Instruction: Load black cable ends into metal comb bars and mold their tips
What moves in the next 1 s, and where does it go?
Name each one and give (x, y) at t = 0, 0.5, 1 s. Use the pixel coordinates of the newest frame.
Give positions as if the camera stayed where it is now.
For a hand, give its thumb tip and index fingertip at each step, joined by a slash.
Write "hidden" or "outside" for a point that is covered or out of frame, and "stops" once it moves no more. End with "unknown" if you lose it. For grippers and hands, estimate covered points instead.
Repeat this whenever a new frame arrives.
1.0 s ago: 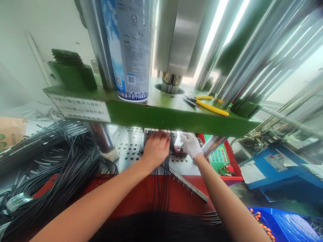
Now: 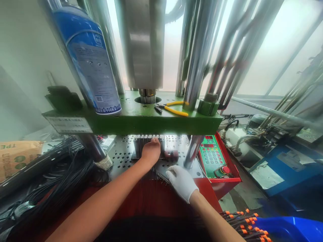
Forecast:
left hand: (158, 146)/(156, 143) (155, 146)/(152, 143) (151, 146)/(148, 143)

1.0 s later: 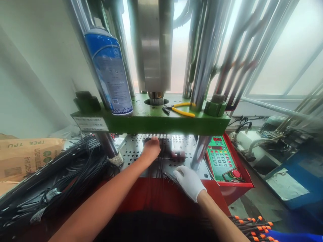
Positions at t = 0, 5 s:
bunch of black cables: (155, 173) (155, 199)
left hand: (158, 145)/(156, 143) outside
right hand: (176, 172)/(175, 175) outside

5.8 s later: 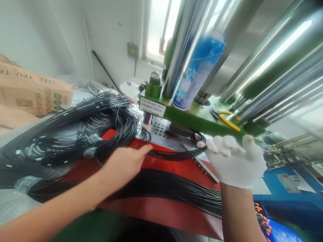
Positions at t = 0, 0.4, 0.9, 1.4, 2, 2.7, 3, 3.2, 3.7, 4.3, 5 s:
metal comb bar: (206, 169) (206, 169) (193, 160) (189, 155) (189, 158) (196, 156) stops
bunch of black cables: (174, 154) (149, 125) (162, 126) stops
bunch of black cables: hidden hidden hidden hidden hidden (188, 164) (202, 174) (211, 177) (212, 177) (214, 178) (232, 192)
left hand: (141, 152)/(148, 144) (122, 119)/(118, 123) (130, 144)/(130, 136) (141, 160)/(134, 159) (161, 167)/(157, 166) (167, 163)/(158, 169) (180, 169)/(172, 171) (190, 173)/(183, 171) (199, 179)/(192, 187) (203, 186)/(194, 194) (222, 205)/(220, 217)
right hand: (243, 138)/(231, 152) (198, 156)/(195, 160) (196, 169)/(196, 163) (194, 165)/(194, 159) (193, 167)/(193, 161) (220, 179)/(216, 173) (243, 194)/(243, 181) (217, 213)/(204, 205) (207, 175)/(194, 165) (221, 171)/(205, 167) (248, 182)/(229, 177)

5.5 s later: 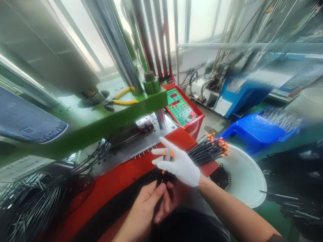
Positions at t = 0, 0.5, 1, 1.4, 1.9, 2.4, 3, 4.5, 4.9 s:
metal comb bar: (145, 151) (145, 151) (142, 154) (144, 156) (143, 147) (146, 147) (144, 148) (139, 146) (137, 147)
bunch of black cables: (163, 180) (154, 210) (125, 190) (117, 187) (133, 178) (141, 176) (140, 184) (141, 200) (139, 201)
left hand: (165, 182)/(173, 189) (167, 187)/(168, 201) (130, 181)/(137, 185) (124, 178)/(124, 186) (140, 166)/(145, 170) (147, 166)/(150, 171) (149, 164)/(148, 175) (137, 163)/(139, 166) (139, 166)/(142, 168)
right hand: (158, 167)/(161, 139) (150, 184)/(140, 180) (147, 156)/(150, 147) (153, 163)/(154, 158) (142, 148)/(139, 143) (144, 145)/(140, 140) (145, 148)/(141, 141) (144, 149)/(139, 144) (143, 152)/(138, 145)

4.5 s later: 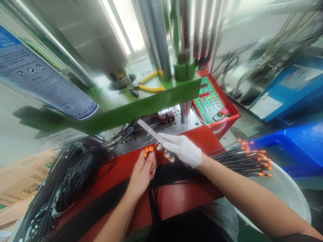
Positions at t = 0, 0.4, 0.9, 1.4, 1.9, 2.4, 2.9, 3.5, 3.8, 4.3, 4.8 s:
metal comb bar: (157, 137) (156, 138) (156, 142) (161, 141) (159, 143) (159, 144) (158, 146) (160, 146) (161, 150) stops
bunch of black cables: (153, 192) (152, 193) (154, 196) (154, 195) (155, 192) (157, 192) (157, 193) (160, 194) (163, 191) (159, 196) (158, 194)
left hand: (154, 154)/(155, 157) (155, 158)/(158, 160) (160, 158)/(158, 165) (153, 157)/(155, 160) (156, 158)/(157, 162) (148, 152)/(154, 155) (153, 159)/(157, 156) (157, 157)/(158, 153) (136, 153)/(144, 152) (148, 160)/(150, 160) (149, 160)/(154, 159)
right hand: (163, 143)/(157, 135) (162, 145)/(157, 136) (161, 148)/(156, 138) (161, 155)/(158, 151) (162, 157)/(155, 152) (158, 160)/(154, 151) (158, 162)/(153, 155) (159, 158)/(155, 145) (160, 166)/(154, 152) (161, 166)/(154, 153) (161, 166)/(153, 156)

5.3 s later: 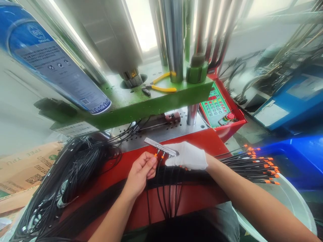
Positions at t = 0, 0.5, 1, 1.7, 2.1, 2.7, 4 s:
metal comb bar: (166, 149) (166, 149) (168, 154) (168, 157) stops
metal comb bar: hidden hidden hidden (131, 106) (131, 106) (151, 150) (163, 160)
bunch of black cables: (125, 134) (125, 134) (125, 134) (138, 133) (122, 138) (153, 221) (168, 233)
bunch of black cables: (167, 190) (166, 189) (162, 187) (159, 179) (159, 179) (159, 179) hidden
black plastic molding runner: hidden hidden hidden hidden hidden (164, 146) (288, 200)
left hand: (156, 158)/(153, 165) (159, 156)/(156, 160) (134, 138)/(128, 130) (151, 106)/(154, 108) (142, 105)/(146, 105) (172, 223)/(188, 191) (143, 151)/(164, 151)
right hand: (167, 165)/(159, 152) (167, 163)/(159, 151) (172, 159)/(173, 163) (166, 149)/(168, 152) (173, 129)/(173, 130) (196, 135)/(188, 139) (305, 199)/(311, 207)

